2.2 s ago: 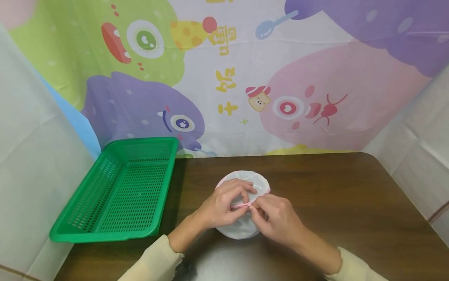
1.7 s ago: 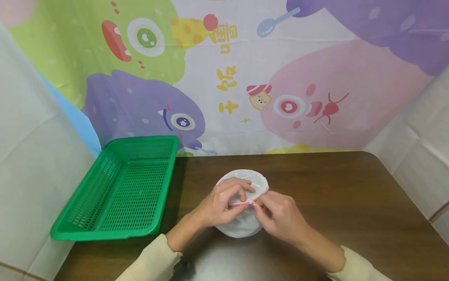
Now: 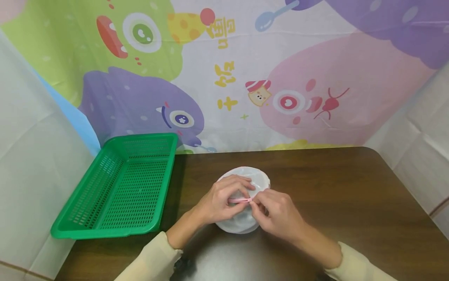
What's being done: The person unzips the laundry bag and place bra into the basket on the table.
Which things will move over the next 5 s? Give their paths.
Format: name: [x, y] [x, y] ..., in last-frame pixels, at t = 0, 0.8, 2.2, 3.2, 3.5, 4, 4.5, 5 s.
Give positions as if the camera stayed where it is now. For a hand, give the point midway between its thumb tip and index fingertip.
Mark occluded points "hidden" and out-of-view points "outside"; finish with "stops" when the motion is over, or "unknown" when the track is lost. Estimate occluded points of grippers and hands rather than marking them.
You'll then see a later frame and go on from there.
left hand: [245, 197] [240, 196] [254, 190] [251, 193] [248, 193] stops
right hand: [252, 202] [255, 199] [258, 196] [256, 197] [258, 197] stops

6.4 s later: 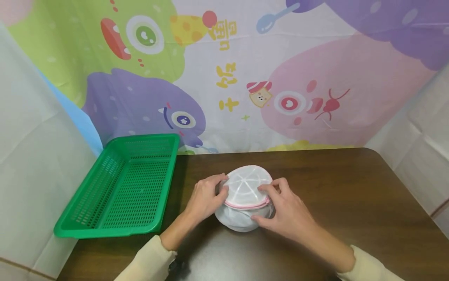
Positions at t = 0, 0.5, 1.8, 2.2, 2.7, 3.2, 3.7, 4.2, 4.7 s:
white mesh laundry bag with pink zipper: [245, 197] [247, 197] [247, 194] [248, 194] [250, 194] [251, 190] [253, 186] [256, 185] [257, 185]
left hand: [225, 179] [226, 185] [222, 184] [226, 180] [228, 184] [230, 186] [231, 188] [233, 192] [228, 186]
right hand: [253, 199] [258, 197] [266, 184] [256, 201] [259, 201] [265, 195] [269, 188] [274, 181] [275, 177]

